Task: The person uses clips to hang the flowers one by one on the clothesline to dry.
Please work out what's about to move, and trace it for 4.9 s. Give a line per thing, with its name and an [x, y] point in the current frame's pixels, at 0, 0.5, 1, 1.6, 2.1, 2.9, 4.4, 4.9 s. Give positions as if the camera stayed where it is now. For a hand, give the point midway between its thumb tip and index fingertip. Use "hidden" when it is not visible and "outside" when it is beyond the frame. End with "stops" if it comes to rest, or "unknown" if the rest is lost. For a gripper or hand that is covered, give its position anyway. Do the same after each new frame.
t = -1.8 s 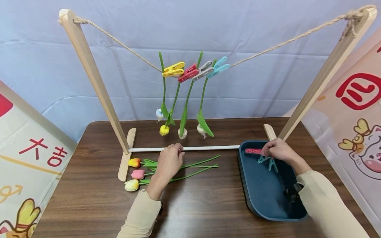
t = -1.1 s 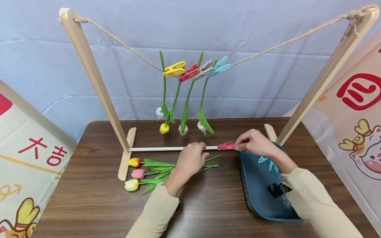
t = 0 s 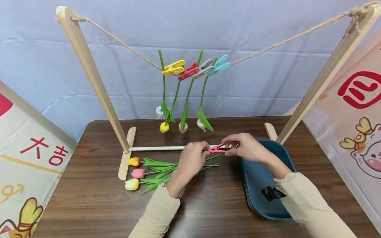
pink tulip: [170, 170] [170, 170] [170, 170] [170, 170] [174, 168] [175, 163] [207, 118] [209, 115]
red clothespin: [218, 149] [235, 145] [240, 147] [243, 148] [244, 149] [248, 150] [251, 128] [246, 89]
left hand: [212, 151] [188, 162] [187, 164] [188, 164] [189, 165] [188, 160] [211, 117] [212, 115]
right hand: [228, 148] [245, 146] [250, 148] [254, 149] [255, 151] [259, 152] [261, 128] [260, 89]

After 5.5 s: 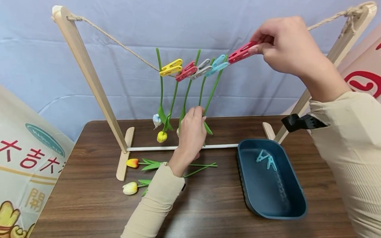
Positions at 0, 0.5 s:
red clothespin: [241, 53] [234, 65]
right hand: [256, 46] [247, 57]

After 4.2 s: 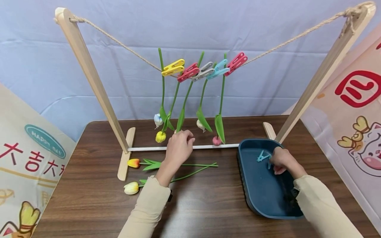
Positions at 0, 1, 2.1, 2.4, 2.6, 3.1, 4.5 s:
orange tulip: [182, 165] [182, 165] [182, 165] [182, 165] [182, 165] [173, 164] [206, 127]
light blue clothespin: [271, 162] [263, 153] [217, 154] [216, 154] [220, 151] [236, 153] [254, 136]
left hand: [198, 139] [194, 150] [215, 157] [215, 155] [208, 154] [184, 159] [206, 130]
right hand: [276, 163] [271, 157] [228, 150] [228, 154] [233, 152] [247, 154] [266, 137]

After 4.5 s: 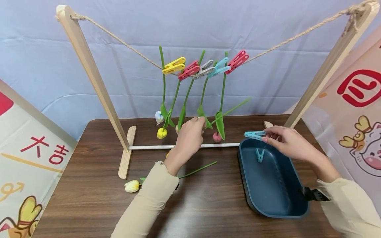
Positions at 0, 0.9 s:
orange tulip: [206, 126] [222, 107]
light blue clothespin: [255, 135] [262, 81]
left hand: [206, 129] [223, 111]
right hand: [267, 136] [279, 83]

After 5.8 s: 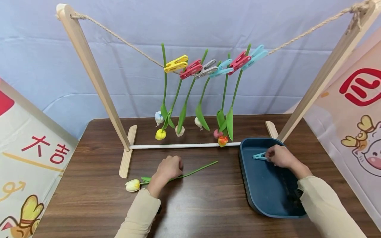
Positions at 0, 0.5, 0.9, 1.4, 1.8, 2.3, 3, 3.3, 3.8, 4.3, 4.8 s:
cream-yellow tulip: [177, 177] [177, 177] [177, 177] [177, 177] [177, 177] [175, 177] [181, 172] [199, 159] [218, 128] [229, 114] [232, 113]
light blue clothespin: [261, 157] [257, 151] [231, 153] [221, 155] [220, 154] [242, 150] [259, 144] [259, 143] [259, 135] [262, 113] [275, 76]
left hand: [184, 171] [198, 165] [219, 156] [218, 158] [214, 156] [181, 172] [186, 169] [199, 160] [219, 130] [232, 116] [235, 114]
right hand: [272, 159] [268, 152] [243, 156] [233, 153] [233, 155] [254, 152] [271, 145] [272, 143] [271, 135] [274, 116] [292, 77]

